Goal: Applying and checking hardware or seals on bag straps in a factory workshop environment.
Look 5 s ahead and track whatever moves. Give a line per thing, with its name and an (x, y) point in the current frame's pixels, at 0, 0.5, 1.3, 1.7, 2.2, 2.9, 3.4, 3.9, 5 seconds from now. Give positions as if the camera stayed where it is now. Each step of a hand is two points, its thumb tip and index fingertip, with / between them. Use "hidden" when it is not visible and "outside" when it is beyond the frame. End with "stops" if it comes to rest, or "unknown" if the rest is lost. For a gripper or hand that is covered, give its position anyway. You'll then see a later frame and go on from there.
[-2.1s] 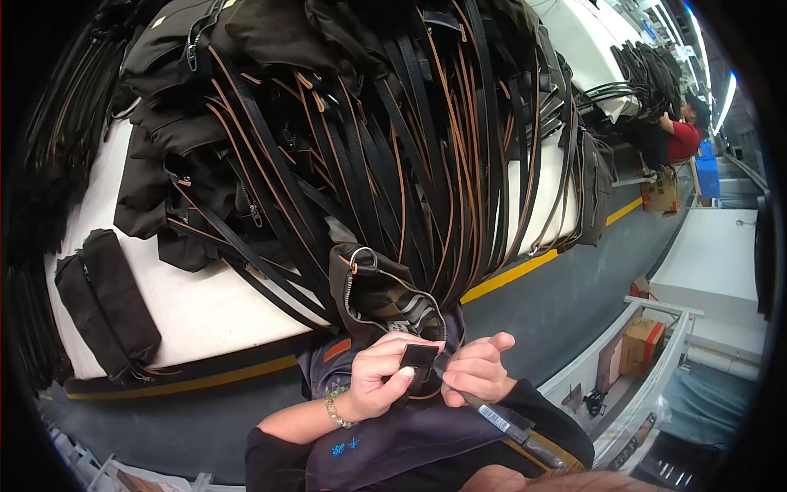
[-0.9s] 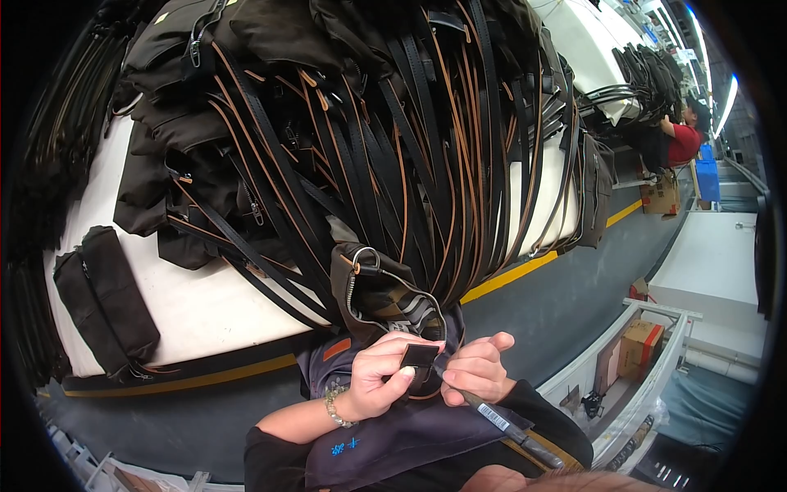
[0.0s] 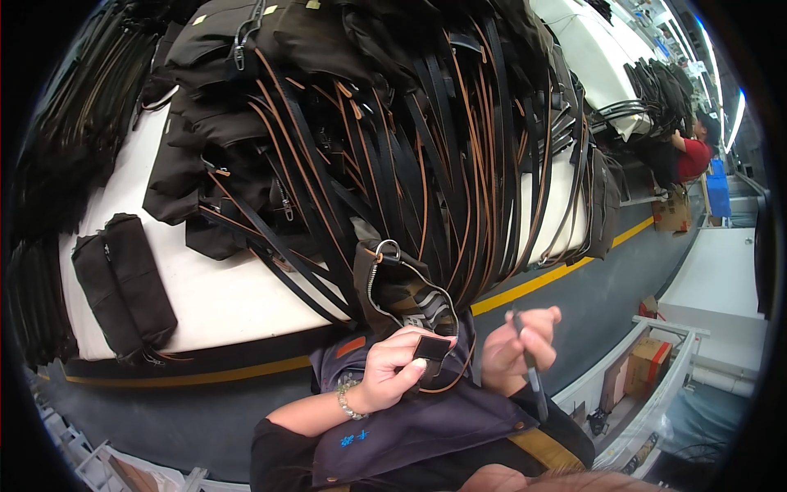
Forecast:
dark grey marker pen: (531, 367) (475, 342) (409, 365) (386, 363) (323, 353) (340, 355) (396, 380) (428, 361) (440, 369)
dark olive zip bag with strap: (403, 305) (402, 299) (313, 287) (286, 303) (264, 290) (265, 308) (109, 341) (109, 280) (99, 295)
left hand: (425, 364)/(436, 364) (410, 374)/(429, 362) (308, 336)/(266, 286) (301, 329)/(286, 293) (263, 309)/(278, 278) (300, 321)/(298, 295) (99, 342)/(91, 319) (88, 266)/(72, 275) (188, 102)/(174, 64)
right hand: (518, 350)/(525, 335) (437, 328)/(465, 317) (374, 337)/(393, 363) (350, 344)/(358, 357) (291, 344)/(289, 342) (312, 347)/(320, 323) (357, 379)/(383, 367) (403, 338)/(436, 332) (415, 345)/(449, 336)

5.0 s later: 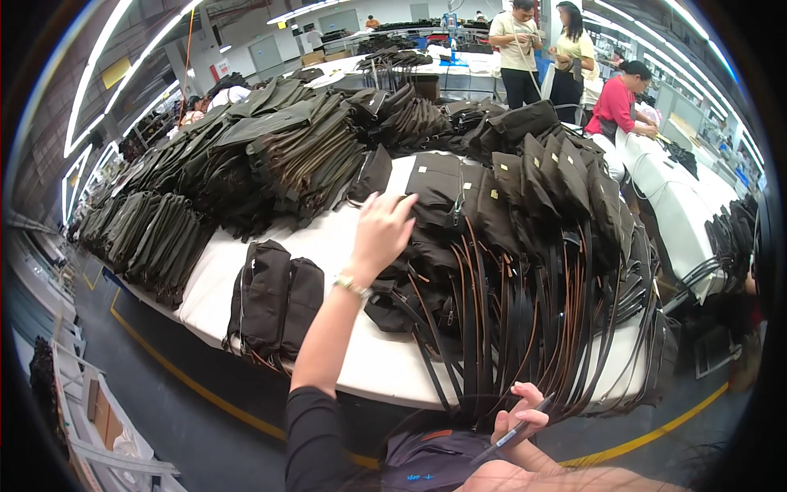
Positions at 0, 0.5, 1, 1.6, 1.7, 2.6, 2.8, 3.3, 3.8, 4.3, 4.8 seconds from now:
dark grey marker pen: (512, 433) (547, 419) (526, 402) (505, 408) (511, 406) (557, 432) (564, 440) (572, 441) (610, 398) (602, 345) (599, 341)
dark olive zip bag with strap: (443, 192) (440, 196) (523, 363) (518, 344) (520, 346) (507, 390) (511, 400) (519, 407) (524, 399) stops
left hand: (412, 225)/(411, 197) (407, 239)/(411, 215) (462, 439)/(501, 411) (495, 352)/(496, 336) (496, 357)/(496, 340) (481, 350)/(517, 333) (487, 360)/(516, 346) (499, 379)/(498, 378) (505, 375)/(515, 381) (518, 381)/(521, 390) (521, 373)/(528, 381)
right hand: (501, 413)/(524, 411) (541, 395)/(562, 395) (502, 384)/(537, 375) (478, 402)/(519, 378) (481, 401)/(520, 379) (529, 414)/(554, 411) (540, 420)/(567, 418) (551, 422)/(577, 418) (607, 377)/(609, 363) (564, 352)/(564, 353) (579, 340)/(571, 332)

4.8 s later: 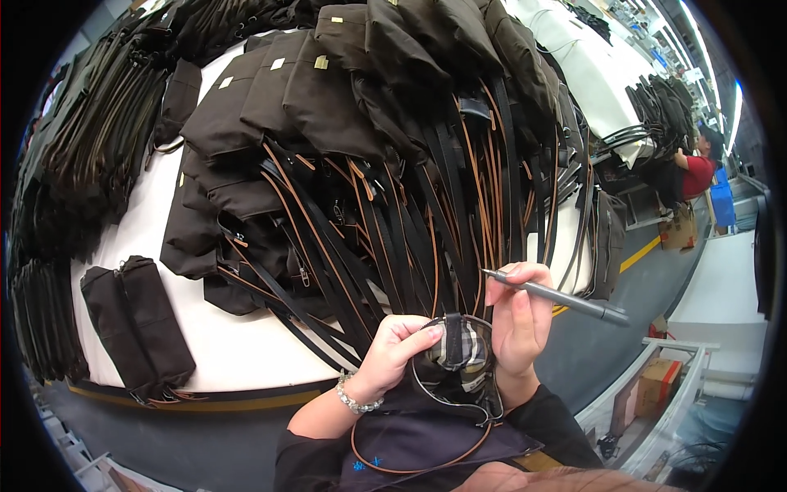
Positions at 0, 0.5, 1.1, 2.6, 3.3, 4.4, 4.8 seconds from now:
dark grey marker pen: (556, 296) (569, 287) (563, 290) (549, 312) stops
left hand: (436, 330)/(450, 335) (449, 348)/(460, 349) (454, 342)/(463, 345) (446, 339)/(460, 345) stops
right hand: (521, 298)/(504, 277) (525, 301)/(505, 298) (533, 304)/(515, 298) (489, 327)/(481, 319) (490, 330)/(483, 321) unknown

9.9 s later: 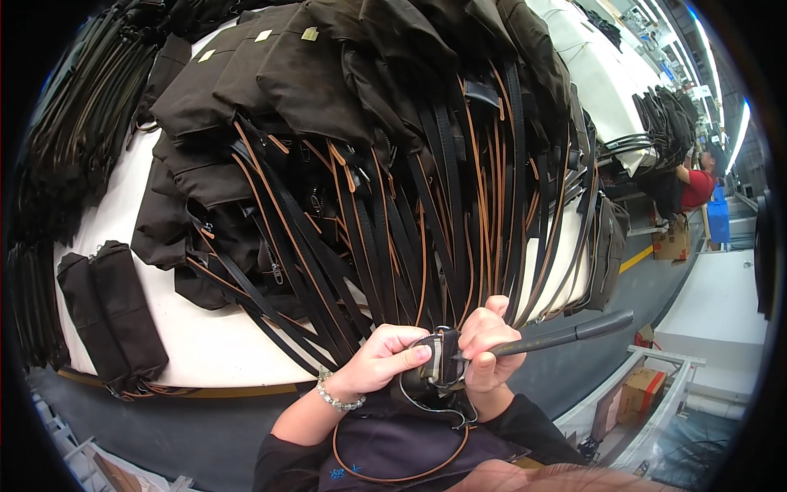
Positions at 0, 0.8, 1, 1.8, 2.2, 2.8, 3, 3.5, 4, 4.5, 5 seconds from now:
right hand: (476, 354)/(471, 348) (496, 348)/(484, 334) (494, 348)/(483, 335) (484, 342)/(478, 335) (483, 343)/(477, 336) stops

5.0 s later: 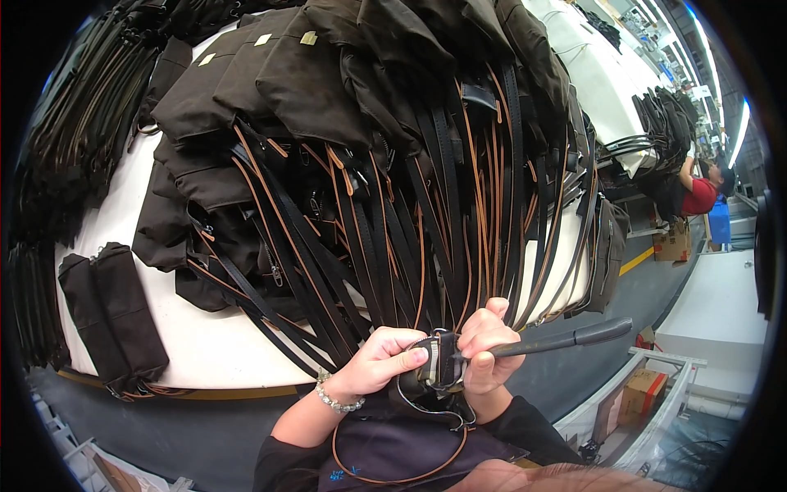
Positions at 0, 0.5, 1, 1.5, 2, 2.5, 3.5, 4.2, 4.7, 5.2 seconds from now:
dark grey marker pen: (545, 344) (545, 345) (545, 346) (559, 350) (547, 365) (545, 362) stops
right hand: (478, 359)/(470, 349) (472, 352)/(469, 354) (468, 356)/(466, 355) (502, 364)/(488, 351) (488, 377)/(478, 358) (481, 372)/(475, 356) (483, 370)/(476, 354) (478, 365)/(473, 356) (482, 373)/(474, 358) (479, 366)/(473, 359)

